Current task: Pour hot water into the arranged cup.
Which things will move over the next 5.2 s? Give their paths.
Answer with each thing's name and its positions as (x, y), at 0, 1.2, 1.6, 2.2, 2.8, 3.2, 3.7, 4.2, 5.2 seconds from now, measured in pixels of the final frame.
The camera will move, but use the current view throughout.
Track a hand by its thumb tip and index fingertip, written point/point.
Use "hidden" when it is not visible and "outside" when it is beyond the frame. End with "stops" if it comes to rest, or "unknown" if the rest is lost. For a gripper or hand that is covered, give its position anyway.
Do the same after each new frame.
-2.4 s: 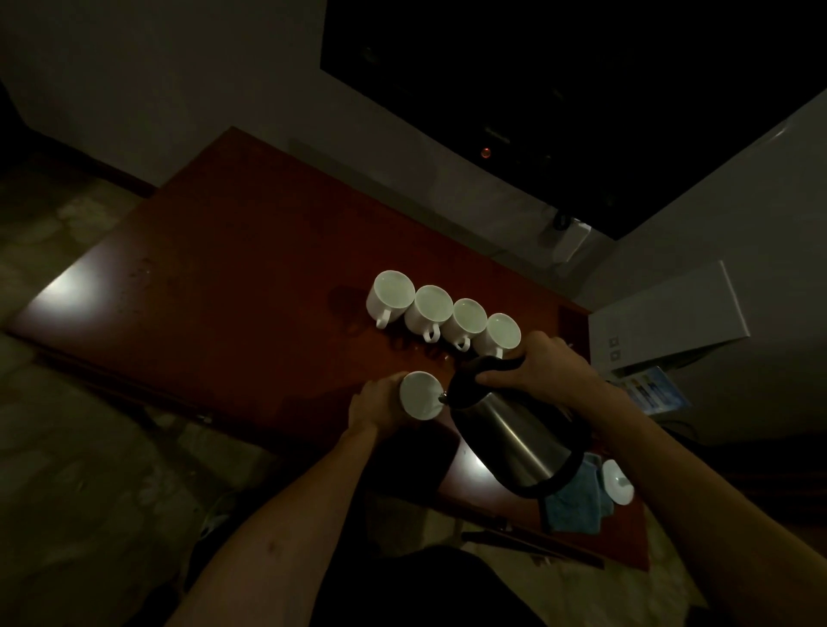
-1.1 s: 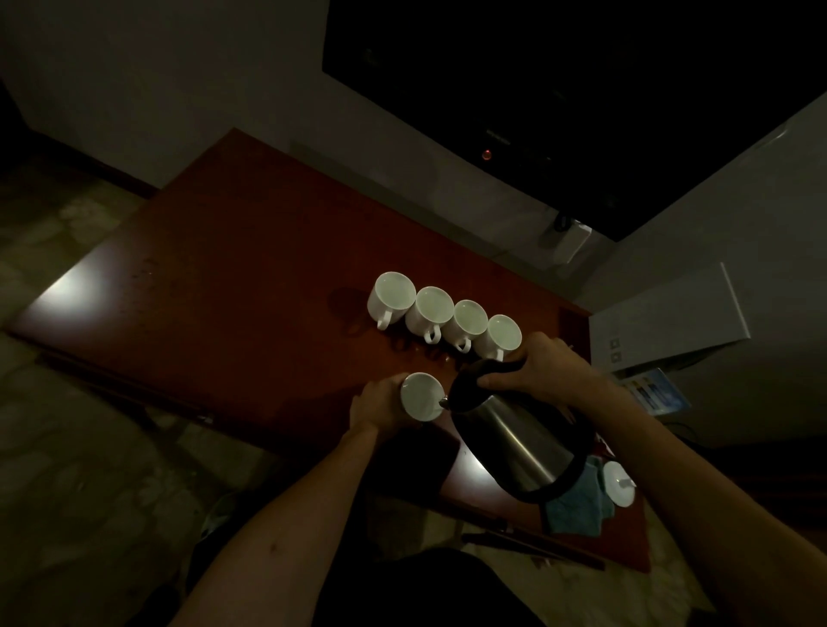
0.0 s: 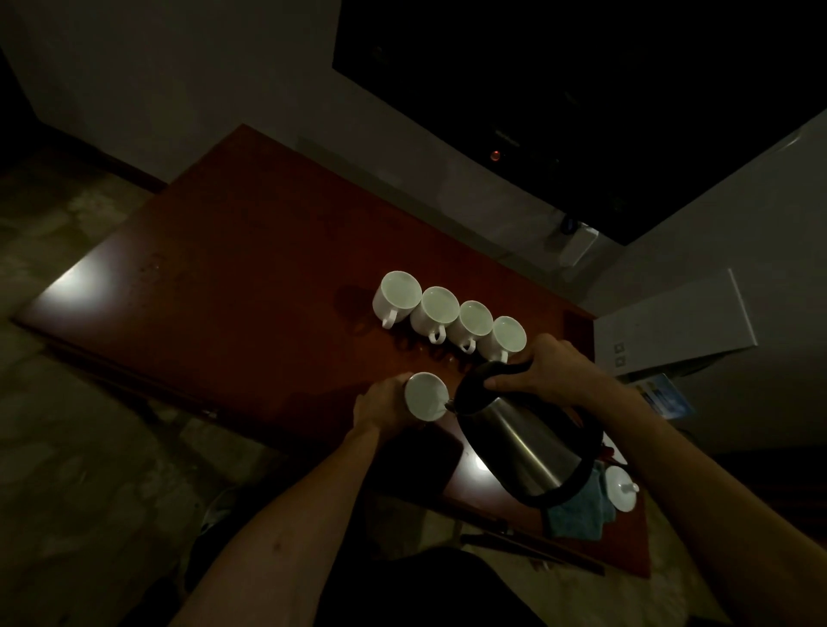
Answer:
right hand: (491, 387)/(507, 369) (487, 381)/(506, 363) (486, 381)/(505, 366) (481, 380)/(502, 363) (479, 378)/(502, 361) (480, 377)/(506, 363) (474, 376)/(507, 363) (473, 375)/(504, 360) (471, 367)/(507, 351)

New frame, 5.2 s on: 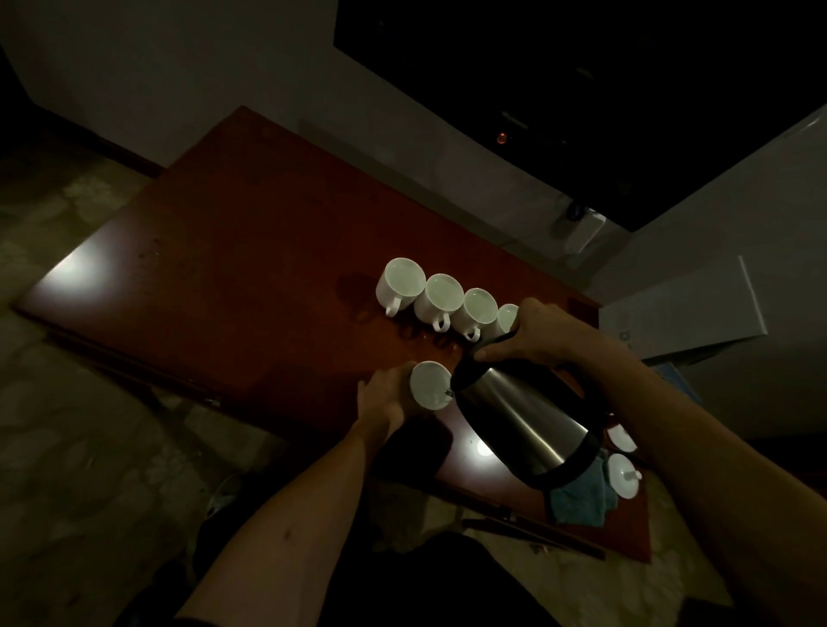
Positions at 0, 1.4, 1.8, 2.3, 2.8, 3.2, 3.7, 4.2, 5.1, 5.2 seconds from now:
white ceramic mug: (430, 387) (430, 387) (430, 388) (430, 387) (434, 387) (431, 389) (384, 362) (354, 302) (363, 267) (363, 267)
steel kettle with black handle: (525, 414) (517, 416) (515, 415) (508, 408) (521, 409) stops
left hand: (435, 401)/(422, 367) (436, 409)/(424, 369) (434, 407)/(423, 368) (422, 407)/(418, 366) (443, 420)/(425, 362) (448, 413)/(421, 368) (409, 377)/(367, 340) (374, 320)/(337, 285) (383, 288)/(347, 252) (385, 286)/(348, 251)
right hand: (478, 356)/(515, 340) (476, 362)/(516, 350) (487, 362)/(516, 354) (534, 389)/(536, 370) (547, 423)/(562, 411) (560, 423)/(566, 410) (549, 422)/(569, 411) (541, 424)/(569, 412) (556, 416)/(571, 414) (557, 416)/(573, 413)

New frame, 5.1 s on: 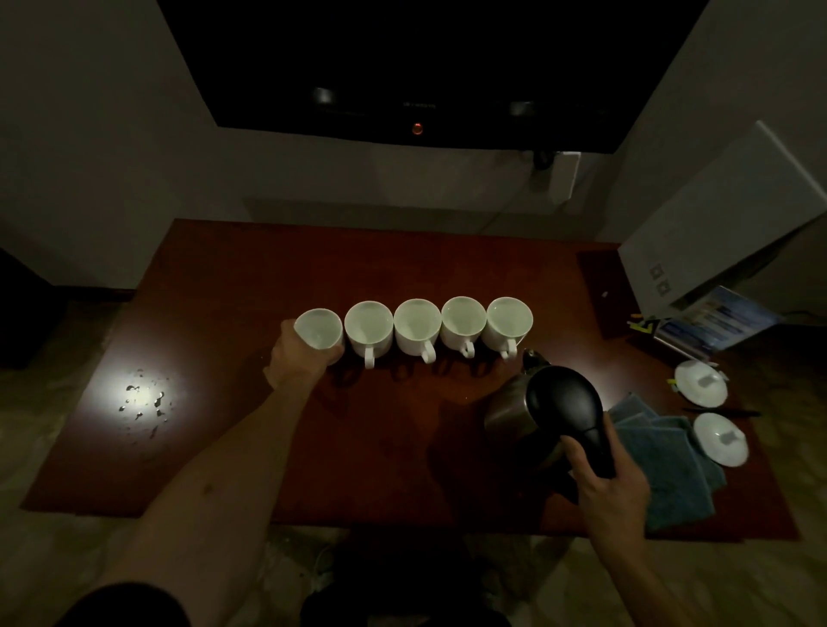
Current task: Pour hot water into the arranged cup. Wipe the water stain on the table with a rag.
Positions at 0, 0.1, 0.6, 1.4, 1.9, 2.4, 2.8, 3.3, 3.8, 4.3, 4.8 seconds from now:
steel kettle with black handle: (545, 414) (545, 413) (545, 415) (557, 407) (595, 371) (614, 370) stops
left hand: (347, 346)/(299, 324) (348, 344)/(300, 323) (349, 346)/(299, 325) (363, 429)/(299, 393) (409, 458)/(353, 427) (469, 476)/(414, 431) (367, 429)/(311, 381) (340, 353)/(302, 305) (338, 347)/(307, 293) (493, 458)/(487, 421) (639, 475)/(631, 433)
right hand: (571, 435)/(604, 410) (571, 436)/(605, 409) (570, 434)/(605, 410) (574, 433)/(611, 397) (611, 390)/(636, 361) (648, 386)/(661, 344) (510, 361)/(525, 317) (351, 349)/(368, 282) (351, 344)/(367, 284) (516, 451)/(519, 420) (648, 472)/(663, 435)

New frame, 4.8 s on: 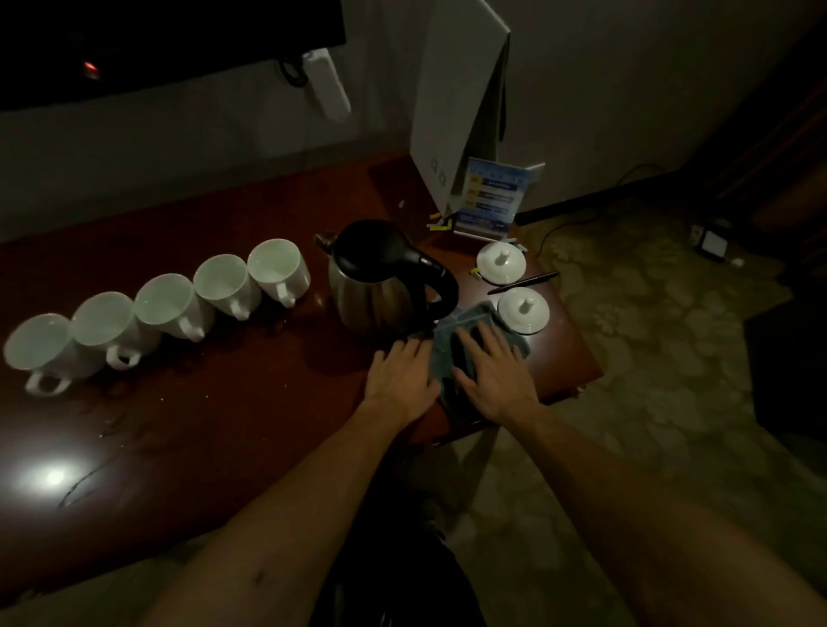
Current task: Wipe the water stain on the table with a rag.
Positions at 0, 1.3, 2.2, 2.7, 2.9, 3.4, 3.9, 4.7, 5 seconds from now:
folded teal rag: (473, 358) (325, 392) (288, 386) (318, 405) (322, 388) (289, 413) (263, 376) (193, 418) (185, 417)
left hand: (436, 374)/(428, 336) (298, 431)/(291, 387) (274, 414)/(259, 375) (306, 444)/(294, 400) (305, 421)/(296, 375) (276, 458)/(262, 411) (249, 415)/(237, 372) (182, 459)/(163, 413) (174, 464)/(156, 417)
right hand: (450, 367)/(462, 326) (304, 427)/(312, 379) (275, 414)/(276, 368) (309, 452)/(309, 399) (317, 421)/(315, 373) (278, 466)/(278, 409) (252, 423)/(251, 370) (187, 469)/(176, 409) (181, 473)/(168, 413)

